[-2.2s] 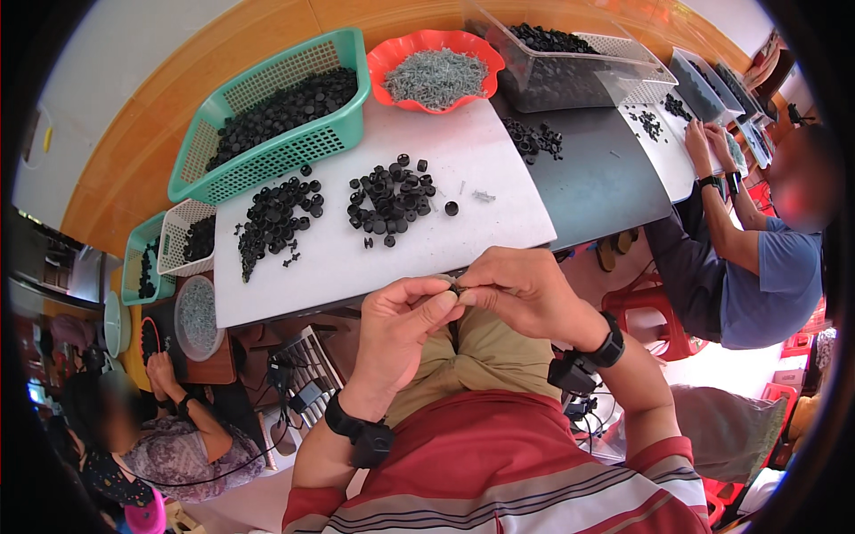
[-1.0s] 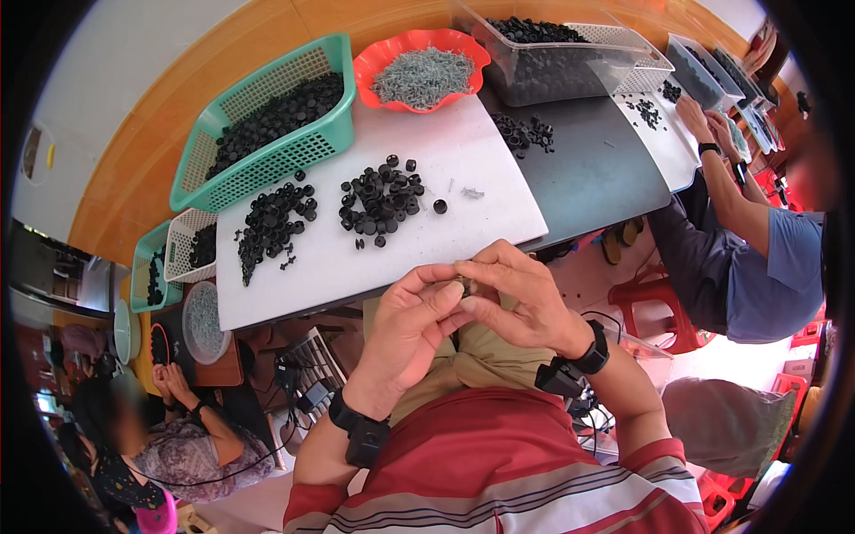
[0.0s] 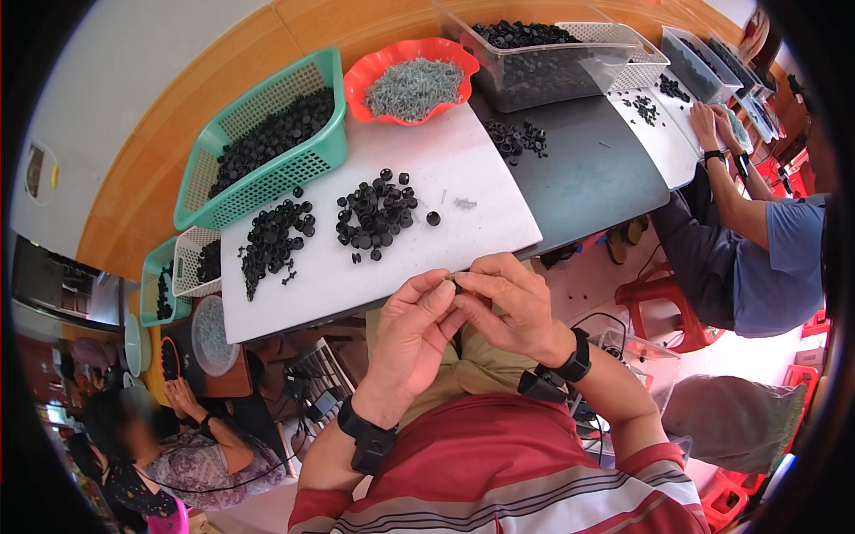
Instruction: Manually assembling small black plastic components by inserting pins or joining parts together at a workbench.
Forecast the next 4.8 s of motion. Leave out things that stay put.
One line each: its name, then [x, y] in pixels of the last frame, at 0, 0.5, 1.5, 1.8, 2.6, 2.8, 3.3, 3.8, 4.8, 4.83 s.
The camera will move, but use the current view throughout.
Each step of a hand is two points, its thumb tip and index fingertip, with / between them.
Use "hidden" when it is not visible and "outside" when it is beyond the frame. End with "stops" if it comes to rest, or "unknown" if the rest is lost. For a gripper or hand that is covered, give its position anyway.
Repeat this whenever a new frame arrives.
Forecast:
black plastic insert with metal pin: [453, 280] [488, 264] [497, 256] [462, 250] [449, 257] [446, 262] [434, 266] [436, 272] [451, 274] [451, 274]
round black plastic cap: [433, 218] [433, 218] [438, 247] [447, 265] [425, 262] [419, 261] [425, 266] [431, 270] [448, 271] [447, 271]
left hand: [441, 291]/[444, 274] [441, 257]/[437, 247] [437, 257]/[433, 248] [452, 276]/[447, 251] [409, 270]/[417, 250] [401, 269]/[408, 248] [403, 274]/[409, 254] [413, 280]/[423, 259] [432, 282]/[440, 262] [433, 282]/[440, 262]
right hand: [460, 296]/[460, 276] [480, 275]/[488, 254] [490, 269]/[499, 247] [460, 262]/[466, 239] [446, 267]/[449, 242] [446, 274]/[445, 249] [445, 281]/[438, 254] [445, 288]/[439, 259] [457, 287]/[454, 263] [457, 287]/[454, 263]

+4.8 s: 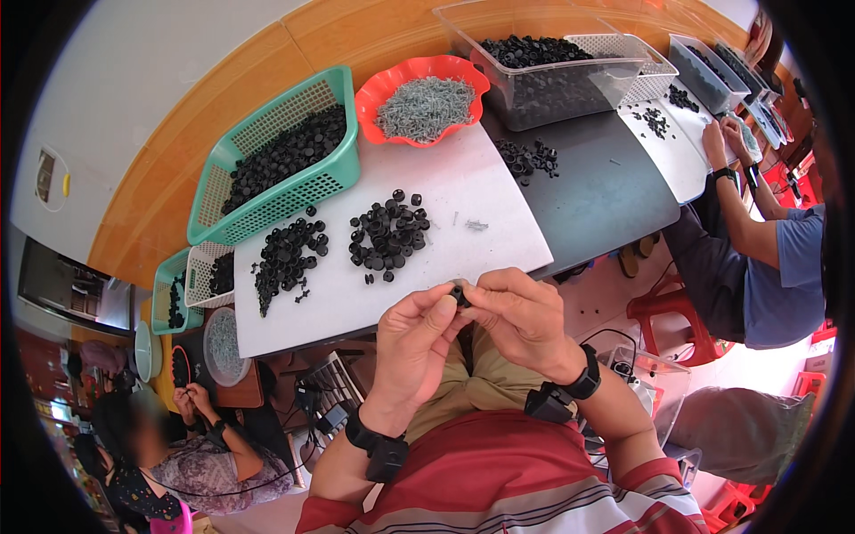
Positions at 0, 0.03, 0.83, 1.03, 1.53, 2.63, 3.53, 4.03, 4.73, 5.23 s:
black plastic insert with metal pin: [462, 296] [462, 296] [467, 303] [469, 305] [472, 310] [476, 314] hidden hidden hidden hidden
round black plastic cap: [458, 295] [458, 295] [463, 303] [466, 305] [469, 310] [473, 314] [461, 336] [440, 330] [417, 321] [407, 323]
left hand: [443, 304]/[451, 285] [444, 304]/[451, 285] [449, 314]/[456, 296] [452, 316]/[456, 298] [455, 321]/[456, 304] [460, 324]/[461, 311] [452, 340]/[444, 324] [434, 336]/[423, 326] [415, 331]/[403, 326] [410, 335]/[401, 330]
right hand: [467, 309]/[464, 287] [468, 309]/[465, 287] [471, 314]/[469, 290] [471, 316]/[473, 296] [472, 323]/[482, 309] [473, 327]/[487, 317] [462, 354]/[455, 325] [462, 317]/[450, 279] [455, 215]/[436, 198] [469, 220]/[458, 205]

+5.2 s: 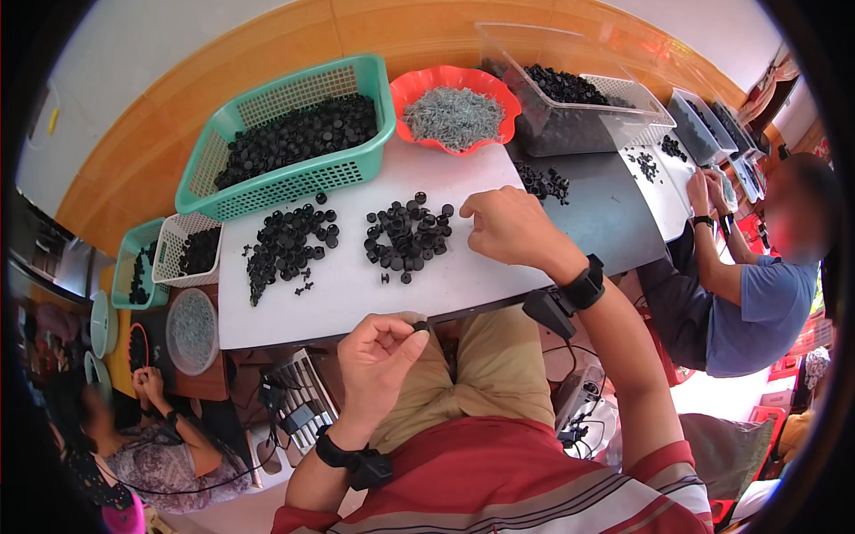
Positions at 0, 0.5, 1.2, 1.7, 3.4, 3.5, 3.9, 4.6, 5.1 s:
round black plastic cap: [421, 326] [383, 300] hidden hidden hidden hidden hidden hidden hidden
left hand: [423, 338]/[414, 332] [381, 310]/[379, 296] [221, 155]/[220, 149] [418, 234]/[417, 221] [411, 197]/[409, 186] [410, 197]/[408, 186] [413, 200]/[408, 192] [436, 235]/[430, 229] [438, 234]/[434, 232]
right hand: [483, 232]/[472, 215] [503, 232]/[498, 225] [511, 239]/[508, 227] [505, 237]/[503, 225] [500, 241]/[498, 233] [500, 241]/[498, 233] [500, 243]/[498, 231] [500, 243]/[498, 234] [505, 239]/[504, 227]

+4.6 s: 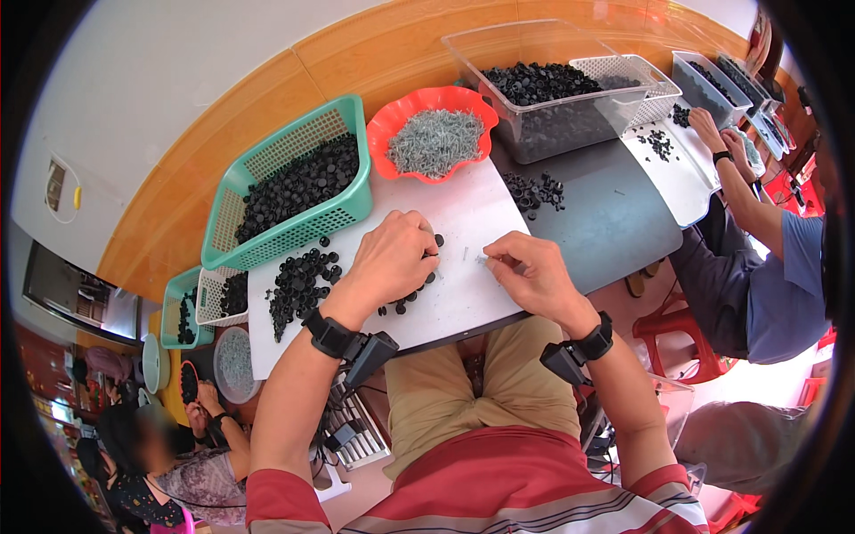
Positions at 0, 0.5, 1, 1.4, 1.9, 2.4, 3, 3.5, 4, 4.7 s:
thin metal pin: [485, 255] [490, 250] [441, 309] [426, 322] [426, 324] [429, 331] hidden hidden hidden hidden
small black plastic insert: hidden [434, 256] [426, 310] [423, 328] [424, 332] [425, 333] [435, 339] [447, 341] stops
left hand: [432, 262]/[427, 257] [425, 265]/[423, 262] [415, 310]/[426, 298] [410, 328]/[423, 318] [413, 333]/[421, 319] [409, 336]/[418, 321] [423, 345]/[431, 329] [431, 347]/[437, 335] [433, 349]/[436, 339] [437, 346]/[441, 324]
right hand: [493, 263]/[489, 254] [495, 259]/[492, 248] [451, 311]/[447, 299] [436, 328]/[433, 319] [432, 328]/[429, 318] [438, 342]/[433, 329] [449, 345]/[440, 331] [447, 357]/[441, 327] [451, 352]/[441, 328] [453, 353]/[443, 328]

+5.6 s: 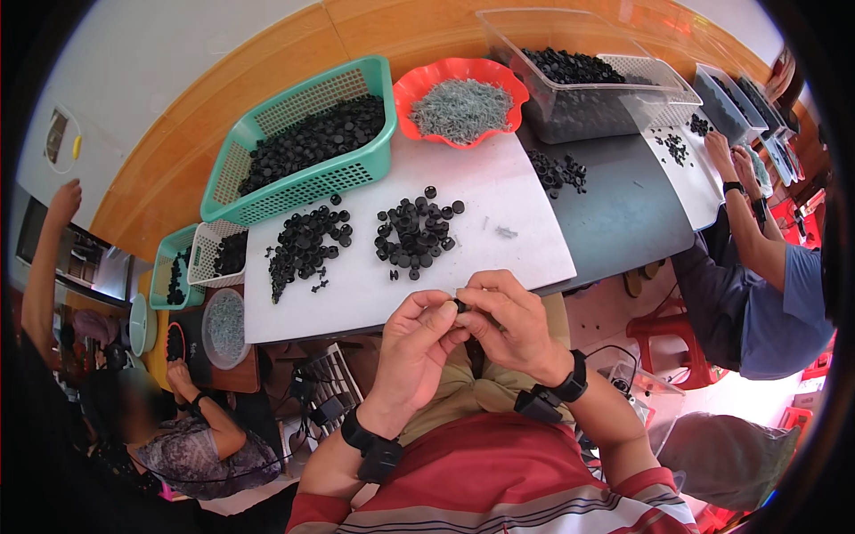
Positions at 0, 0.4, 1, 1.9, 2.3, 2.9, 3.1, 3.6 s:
small black plastic insert: [460, 306] [468, 298] [477, 302] [458, 294] [473, 284] [485, 291] stops
round black plastic cap: hidden hidden [398, 260] [394, 267] [380, 272] [374, 286] [372, 290] [367, 301]
left hand: [443, 307]/[445, 296] [423, 296]/[415, 281] [399, 269]/[399, 253] [392, 275]/[391, 259] [374, 280]/[374, 262] outside [360, 484]/[366, 472] [372, 313]/[366, 298]
right hand: [461, 314]/[462, 294] [466, 308]/[468, 289] [473, 314]/[478, 291] [456, 308]/[458, 284] [470, 298]/[472, 276] [478, 304]/[484, 281] [475, 301]/[478, 277] [471, 299]/[476, 275]

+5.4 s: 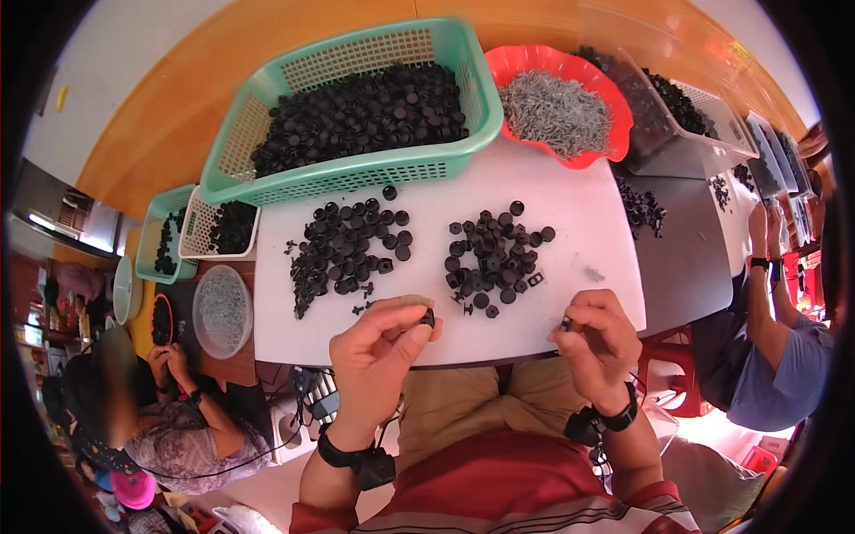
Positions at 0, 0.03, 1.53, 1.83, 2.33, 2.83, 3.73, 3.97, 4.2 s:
small black plastic insert: [566, 324] [567, 325] [500, 380] [504, 377] [514, 370] [522, 368] [540, 368] [543, 370] hidden
round black plastic cap: [426, 319] [427, 319] [488, 373] [497, 374] [508, 369] [518, 368] [538, 368] [541, 370] [547, 385]
left hand: [425, 334]/[422, 312] [422, 333]/[421, 310] [464, 377]/[481, 350] [475, 375]/[488, 354] [491, 374]/[502, 349] [502, 374]/[512, 349] [523, 372]/[531, 351] [528, 378]/[533, 359] [533, 389]/[537, 374]
right hand: [556, 337]/[568, 315] [557, 336]/[568, 314] [501, 388]/[509, 373] [504, 388]/[514, 371] [511, 382]/[524, 368] [524, 373]/[532, 365] [534, 377]/[554, 373] [536, 380]/[557, 376] [536, 383]/[551, 367]

